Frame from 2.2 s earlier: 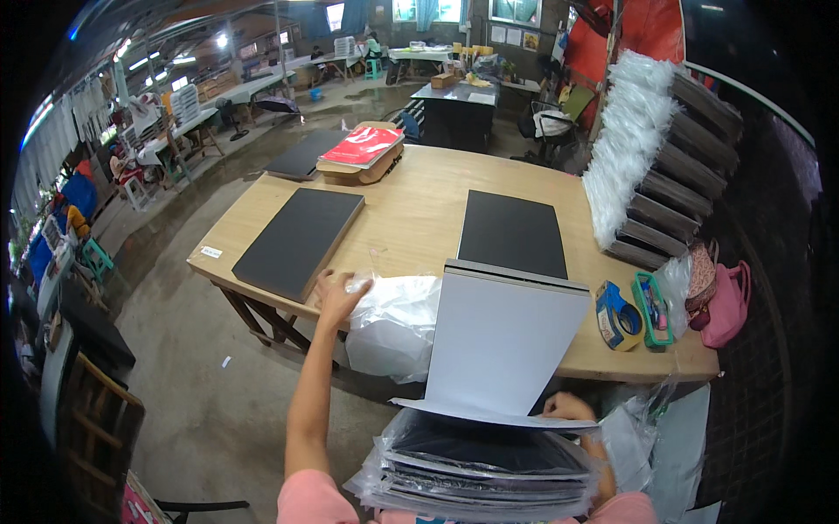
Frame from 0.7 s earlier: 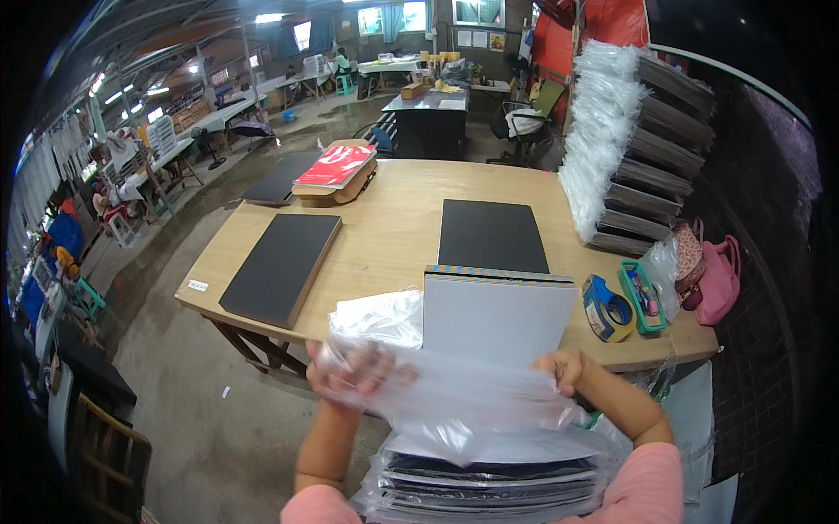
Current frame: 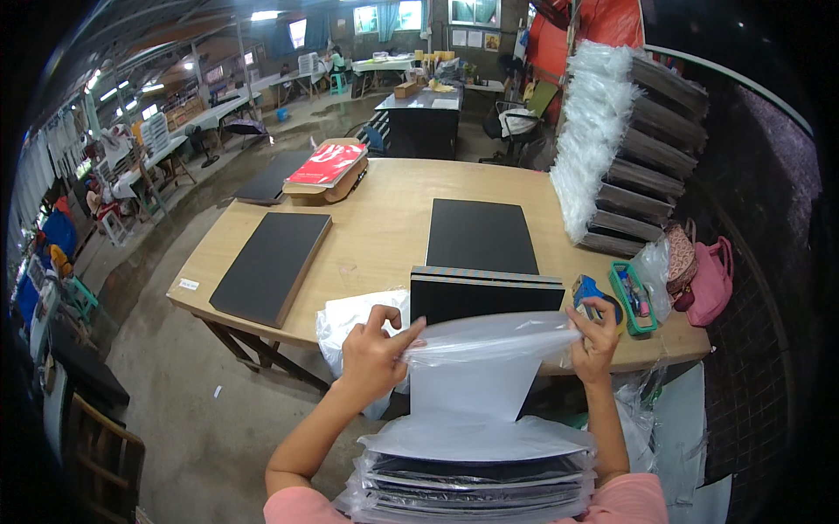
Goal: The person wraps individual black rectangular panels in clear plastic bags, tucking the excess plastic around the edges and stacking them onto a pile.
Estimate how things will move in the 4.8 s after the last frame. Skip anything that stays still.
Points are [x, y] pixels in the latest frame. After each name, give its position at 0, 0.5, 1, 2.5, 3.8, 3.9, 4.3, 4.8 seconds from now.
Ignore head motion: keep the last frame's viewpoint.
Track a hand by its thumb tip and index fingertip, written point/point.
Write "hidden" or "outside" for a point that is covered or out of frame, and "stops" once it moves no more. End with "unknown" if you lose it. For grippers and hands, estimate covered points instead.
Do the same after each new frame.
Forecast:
black panel with white back: [475, 369] [481, 398] [487, 438] [474, 440] stops
clear plastic bag: [488, 341] [478, 393] [484, 434] [471, 437] stops
clear plastic bag: hidden hidden [363, 347] [366, 340] [371, 344] [368, 357] [459, 374] [486, 341]
left hand: [402, 342]/[420, 324] [386, 373]/[387, 381] [355, 402]/[355, 403] [339, 298]/[326, 272] [357, 326]/[366, 341] [345, 340]/[354, 351] [358, 404]/[375, 400] [410, 336]/[412, 296]
right hand: [579, 327]/[572, 306] [557, 392]/[548, 391] [519, 422]/[524, 423] [347, 294]/[345, 284] [352, 307]/[354, 307] [362, 340]/[372, 346] [518, 336]/[511, 359] [573, 342]/[568, 327]

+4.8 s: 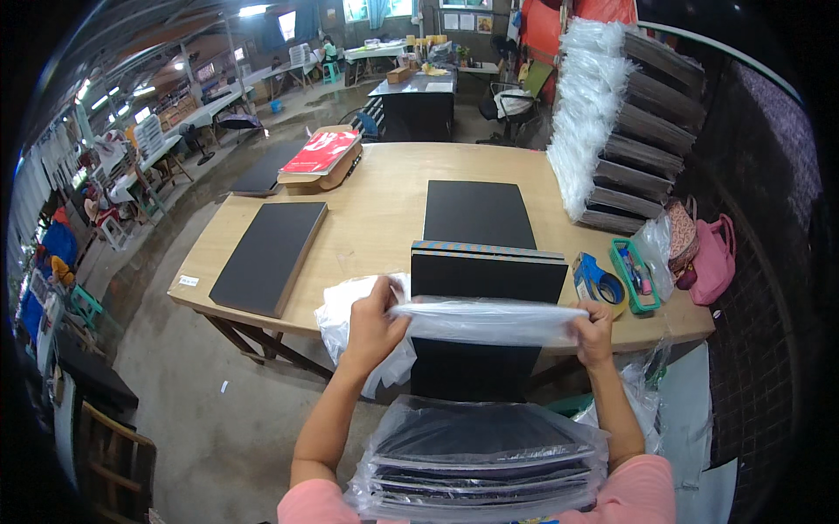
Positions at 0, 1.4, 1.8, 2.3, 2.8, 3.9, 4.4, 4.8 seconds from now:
black panel with white back: [482, 334] [481, 371] [483, 376] [479, 408] [485, 424] [477, 428] stops
clear plastic bag: [488, 322] [479, 373] [482, 382] [479, 413] [478, 426] [474, 433] stops
clear plastic bag: hidden hidden hidden hidden [373, 333] [369, 337] [374, 383] [437, 377]
left hand: [409, 319]/[410, 278] [377, 339]/[385, 345] [383, 371]/[386, 366] [403, 395]/[408, 396] [323, 368]/[321, 368] [339, 286]/[339, 290] [307, 365]/[338, 378] [324, 348]/[355, 371]
right hand: [576, 322]/[571, 307] [582, 351]/[581, 354] [581, 359]/[569, 355] [533, 397]/[532, 402] [525, 405]/[536, 404] [354, 277]/[357, 271] [461, 389]/[455, 397] [575, 391]/[564, 404]

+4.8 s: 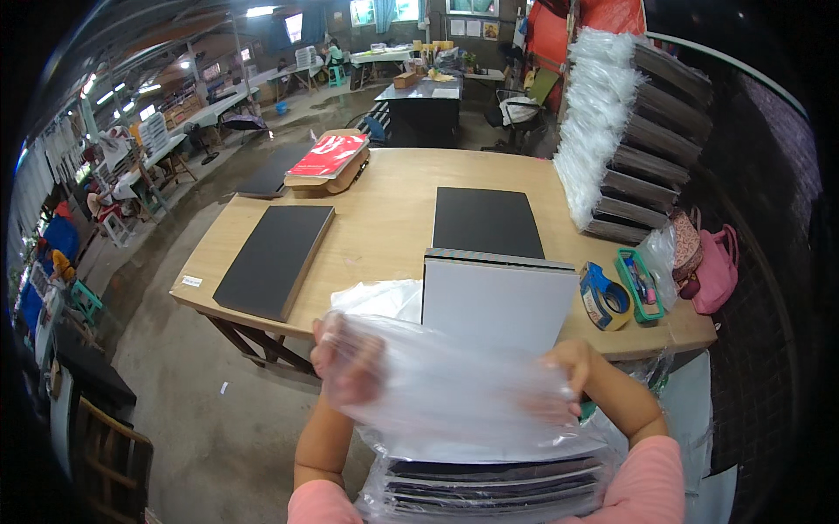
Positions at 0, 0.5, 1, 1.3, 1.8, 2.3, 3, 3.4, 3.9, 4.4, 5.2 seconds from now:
black panel with white back: [494, 327] [494, 327] [496, 350] [502, 375] [486, 433] stops
clear plastic bag: [452, 386] [469, 399] [508, 311] [502, 371] [479, 434] [473, 432] stops
clear plastic bag: hidden hidden hidden hidden [377, 339] [377, 339] [371, 347] [375, 345] [374, 341] [377, 362] [452, 380]
left hand: [338, 356]/[370, 380] [340, 356]/[368, 376] [416, 314]/[437, 289] [415, 351]/[422, 351] [411, 404]/[414, 408] [314, 324]/[306, 319] [317, 319]/[301, 311] [320, 294]/[321, 301] [348, 276]/[319, 247] [334, 338]/[354, 345] [326, 312]/[353, 329]
right hand: [586, 400]/[574, 412] [574, 419]/[558, 426] [592, 305]/[589, 292] [581, 358]/[577, 362] [533, 413]/[532, 417] [533, 399]/[540, 389] [347, 321]/[335, 293] [343, 290]/[344, 287] [358, 263]/[361, 262] [384, 343]/[398, 355] [602, 412]/[573, 433]

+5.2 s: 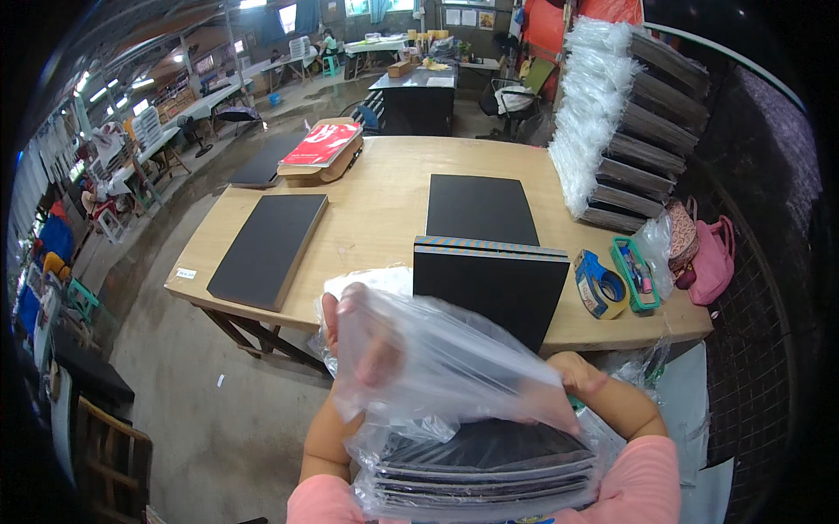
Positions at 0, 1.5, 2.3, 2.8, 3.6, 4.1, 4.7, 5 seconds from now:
black panel with white back: [488, 304] [483, 323] [493, 366] [478, 413] [464, 421] [478, 436] [470, 451] [470, 451]
clear plastic bag: [446, 367] [484, 290] [492, 360] [474, 414] [457, 422] [476, 436] [464, 452] [464, 452]
stack of plastic-wrapped panels: [478, 489] [478, 489] [478, 489] [478, 489] [483, 474] [490, 480] [475, 505] [475, 505]
left hand: [317, 299]/[344, 315] [403, 283]/[424, 256] [405, 341]/[408, 350] [407, 386]/[411, 391] [352, 479]/[336, 384] [405, 465]/[413, 452] [351, 382]/[340, 373] [317, 324]/[307, 331]
right hand: [599, 400]/[569, 422] [562, 288]/[558, 262] [574, 355]/[564, 358] [534, 400]/[533, 403] [605, 454]/[552, 432] [548, 456]/[540, 444] [552, 421]/[548, 403] [456, 380]/[447, 365]

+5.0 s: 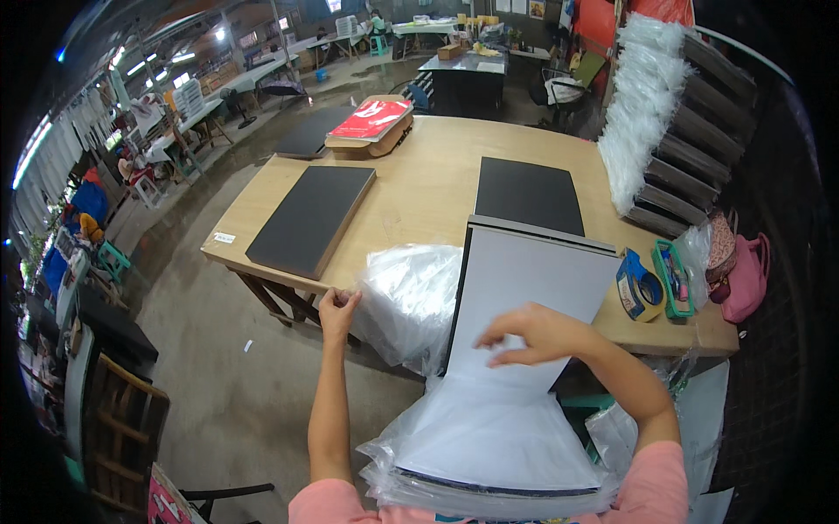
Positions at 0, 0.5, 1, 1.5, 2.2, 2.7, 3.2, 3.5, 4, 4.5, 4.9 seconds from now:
black panel with white back: [527, 308] [527, 308] [527, 308] [527, 308] [527, 308] [523, 330] [505, 382] [499, 424] stops
clear plastic bag: [406, 308] [403, 310] [449, 375] [507, 400] [535, 332] [543, 308] [511, 387] [491, 423] stops
left hand: [355, 295]/[344, 301] [378, 294]/[367, 281] [368, 375]/[402, 386] [443, 410]/[464, 410] [439, 323]/[455, 282] [450, 307]/[470, 283] [434, 354]/[437, 362] [402, 359]/[406, 365] [365, 263]/[361, 257] [388, 260]/[374, 243] [396, 250]/[386, 231]
right hand: [493, 363]/[486, 347] [389, 263]/[389, 260] [556, 363]/[539, 370] [600, 393]/[577, 409] [622, 354]/[618, 337] [625, 315]/[622, 290] [585, 394]/[580, 395] [547, 395]/[548, 395] [539, 369]/[545, 361] [405, 241]/[405, 239] [409, 226]/[408, 223]

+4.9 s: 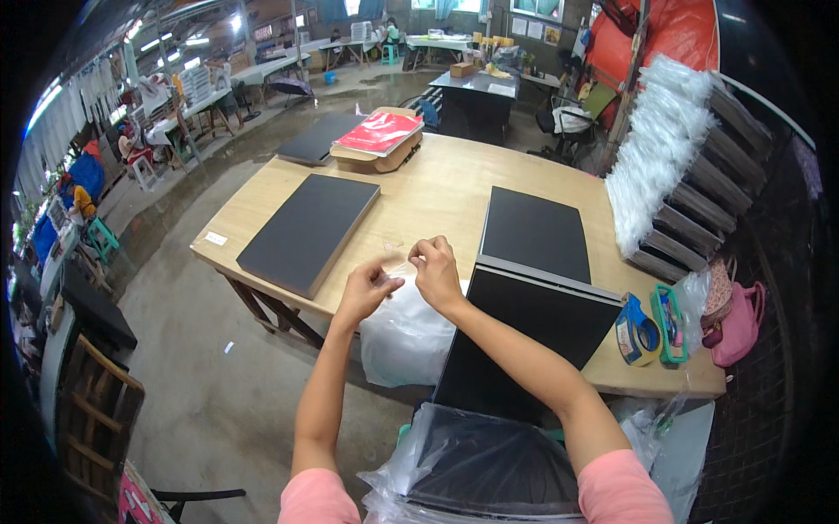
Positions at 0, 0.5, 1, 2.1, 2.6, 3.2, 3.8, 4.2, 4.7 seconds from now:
black panel with white back: [520, 347] [520, 347] [520, 347] [502, 424] [490, 459] [493, 471] stops
clear plastic bag: [406, 334] [416, 394] [518, 411] [506, 428] [485, 462] [491, 481] stops
clear plastic bag: hidden hidden hidden hidden [411, 347] [411, 348] [399, 352] [401, 353] [528, 434]
left hand: [399, 281]/[389, 259] [385, 383]/[401, 390] [422, 381]/[428, 377] [426, 392]/[426, 402] [347, 343]/[373, 352] [394, 375]/[383, 363] [386, 316]/[370, 288] [392, 322]/[402, 327] [434, 473]/[437, 455]
right hand: [415, 257]/[414, 254] [522, 429]/[510, 432] [624, 416]/[605, 421] [561, 431]/[559, 432] [534, 426]/[540, 424] [503, 393]/[502, 379] [402, 312]/[403, 307] [398, 295]/[397, 290] [575, 422]/[571, 436]

